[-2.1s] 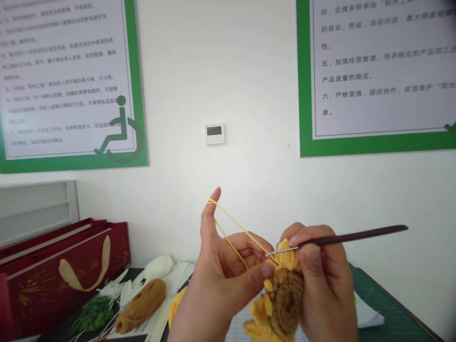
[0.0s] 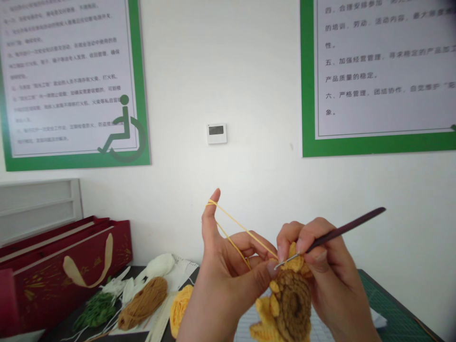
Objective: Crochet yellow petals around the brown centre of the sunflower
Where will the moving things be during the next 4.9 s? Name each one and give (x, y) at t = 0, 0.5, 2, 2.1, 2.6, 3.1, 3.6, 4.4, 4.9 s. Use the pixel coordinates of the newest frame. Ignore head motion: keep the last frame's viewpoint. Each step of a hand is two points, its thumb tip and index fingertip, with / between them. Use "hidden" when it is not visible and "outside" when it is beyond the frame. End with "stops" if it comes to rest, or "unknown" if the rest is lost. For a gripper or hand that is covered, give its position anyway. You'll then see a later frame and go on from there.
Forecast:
crochet hook with dark purple handle: (332, 235) (374, 252) (321, 300) (335, 298) (311, 232) (324, 248) (315, 248) (329, 234) (336, 236)
crocheted sunflower with yellow petals and brown centre: (289, 302) (282, 303) (276, 264) (271, 264) (278, 284) (282, 287) (268, 287) (279, 308) (283, 319)
left hand: (283, 251)/(217, 196) (285, 253)/(221, 195) (267, 235)/(200, 192) (269, 239)/(206, 191) (283, 254)/(234, 192) (272, 251)/(230, 194) (280, 256)/(211, 198) (294, 287)/(229, 200) (307, 298)/(243, 199)
right hand: (317, 247)/(300, 254) (336, 267)/(314, 272) (293, 264)/(281, 269) (301, 268)/(288, 267) (298, 230)/(294, 249) (296, 249)/(294, 251) (295, 252)/(290, 251) (321, 242)/(310, 251) (323, 238)/(312, 252)

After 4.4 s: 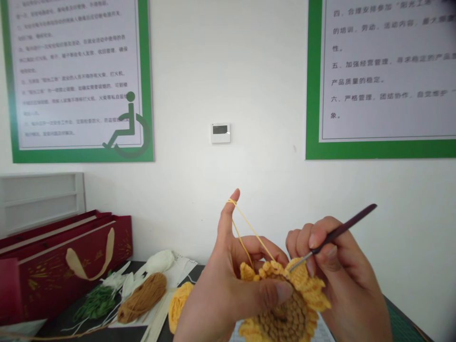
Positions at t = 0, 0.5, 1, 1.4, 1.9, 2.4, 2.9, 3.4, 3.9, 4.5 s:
crochet hook with dark purple handle: (333, 236) (340, 238) (321, 235) (327, 235) (314, 234) (324, 237) (360, 248) (386, 286) (346, 246) (293, 245)
crocheted sunflower with yellow petals and brown centre: (281, 306) (285, 316) (280, 311) (278, 312) (277, 310) (281, 305) (284, 296) (284, 297) (277, 287) (267, 301)
left hand: (297, 285)/(233, 198) (310, 296)/(246, 198) (307, 288)/(257, 204) (305, 288)/(260, 205) (300, 286)/(264, 208) (300, 275)/(241, 195) (297, 264)/(236, 194) (294, 262)/(242, 195) (287, 256)/(228, 194) (249, 218)/(240, 199)
right hand: (325, 243)/(313, 252) (326, 239)/(315, 252) (314, 234)/(305, 251) (316, 237)/(306, 253) (304, 230)/(305, 260) (305, 225)/(315, 259) (326, 239)/(330, 265) (352, 259)/(352, 278) (317, 241)/(309, 247) (291, 233)/(284, 260)

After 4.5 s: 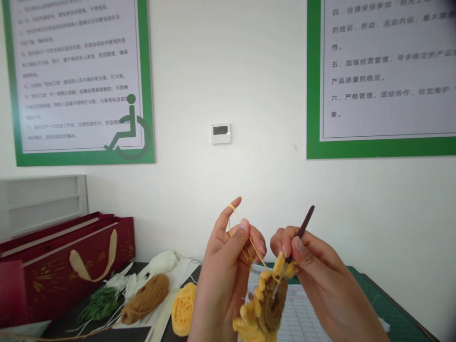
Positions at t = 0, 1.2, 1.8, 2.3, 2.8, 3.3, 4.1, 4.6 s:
crochet hook with dark purple handle: (295, 245) (314, 240) (329, 232) (330, 230) (328, 231) (324, 233) (319, 233) (317, 230)
crocheted sunflower with yellow petals and brown centre: (269, 301) (310, 296) (332, 274) (332, 275) (331, 276) (324, 277) (322, 286) (308, 284)
left hand: (251, 219)/(241, 199) (234, 210)/(215, 247) (221, 230)/(221, 228) (209, 240)/(210, 238) (203, 240)/(205, 236) (303, 270)/(312, 267) (257, 224)/(252, 199) (285, 230)/(288, 215)
right hand: (292, 233)/(286, 261) (302, 221)/(309, 247) (319, 217)/(325, 231) (319, 218)/(327, 232) (318, 220)/(326, 234) (313, 220)/(321, 234) (310, 219)/(316, 237) (307, 216)/(310, 241)

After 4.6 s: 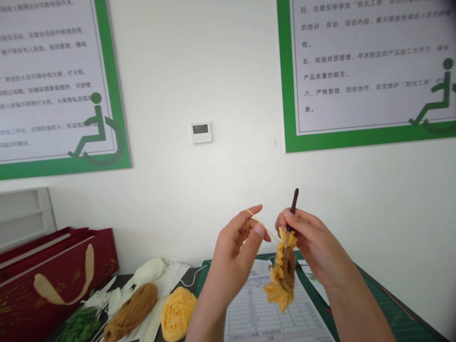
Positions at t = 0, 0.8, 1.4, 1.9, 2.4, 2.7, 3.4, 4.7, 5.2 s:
crochet hook with dark purple handle: (291, 220) (314, 224) (333, 263) (322, 281) (320, 282) (328, 282) (301, 286) (296, 243) (295, 237)
crocheted sunflower with yellow petals and brown centre: (284, 271) (278, 268) (267, 278) (272, 285) (276, 284) (270, 282) (265, 281) (259, 294) (262, 292)
left hand: (262, 223)/(266, 209) (266, 234)/(229, 192) (255, 226)/(230, 196) (269, 240)/(223, 195) (278, 250)/(222, 193) (260, 245)/(211, 191) (270, 266)/(207, 193) (276, 270)/(214, 192) (245, 242)/(232, 199)
right hand: (281, 208)/(286, 231) (283, 236)/(287, 237) (276, 265)/(276, 259) (285, 263)/(284, 259) (297, 273)/(304, 267) (285, 277)/(286, 278) (271, 272)/(269, 281) (259, 254)/(257, 253) (263, 247)/(262, 250)

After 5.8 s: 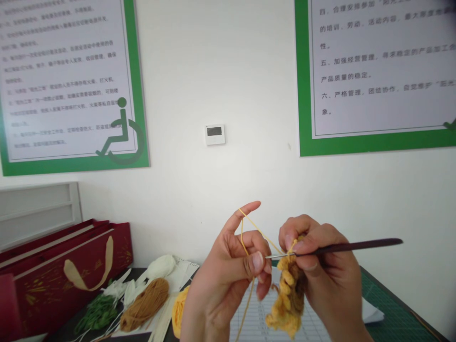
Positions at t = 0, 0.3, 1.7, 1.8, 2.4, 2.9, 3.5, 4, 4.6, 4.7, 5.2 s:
crochet hook with dark purple handle: (333, 248) (333, 246) (337, 247) (338, 249) (322, 237) (315, 239) (306, 227) (333, 242) (332, 250) (333, 254) (342, 272)
crocheted sunflower with yellow petals and brown centre: (289, 293) (286, 284) (284, 279) (283, 279) (286, 285) (281, 290) (303, 284) (286, 275) (289, 284) (297, 280) (286, 290)
left hand: (271, 259)/(260, 204) (261, 249)/(253, 207) (265, 242)/(241, 203) (266, 241)/(240, 203) (269, 244)/(240, 203) (267, 246)/(244, 204) (225, 219)/(220, 268) (290, 257)/(244, 194) (286, 239)/(225, 190) (286, 239)/(218, 188) (277, 248)/(224, 187)
right hand: (301, 254)/(299, 255) (301, 244)/(301, 247) (292, 239)/(294, 241) (292, 240)/(293, 242) (293, 236)/(294, 240) (291, 240)/(293, 244) (298, 228)/(302, 234) (291, 238)/(294, 242) (290, 243)/(291, 248) (292, 246)/(290, 248) (285, 272)/(285, 267)

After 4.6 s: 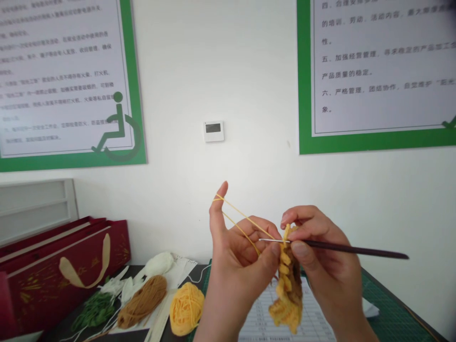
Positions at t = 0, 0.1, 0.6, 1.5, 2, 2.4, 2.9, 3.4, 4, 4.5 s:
crochet hook with dark purple handle: (333, 247) (334, 251) (343, 269) (348, 259) (356, 244) (367, 242) (358, 277) (330, 284) (326, 274) (315, 290)
crocheted sunflower with yellow petals and brown centre: (289, 281) (297, 278) (286, 287) (292, 288) (288, 282) (287, 276) (284, 263) (297, 259) (278, 259) (270, 263)
left hand: (286, 236)/(224, 186) (286, 236)/(217, 185) (277, 245)/(222, 183) (284, 246)/(220, 189) (283, 238)/(212, 188) (279, 235)/(209, 189) (279, 235)/(209, 187) (291, 239)/(222, 196) (261, 217)/(225, 195) (269, 232)/(225, 194)
right hand: (290, 240)/(291, 245) (292, 243)/(291, 245) (285, 270)/(285, 264) (299, 259)/(297, 254) (322, 250)/(316, 241) (331, 249)/(322, 241) (310, 258)/(309, 254) (315, 269)/(308, 262) (289, 250)/(285, 251) (280, 242)/(274, 251)

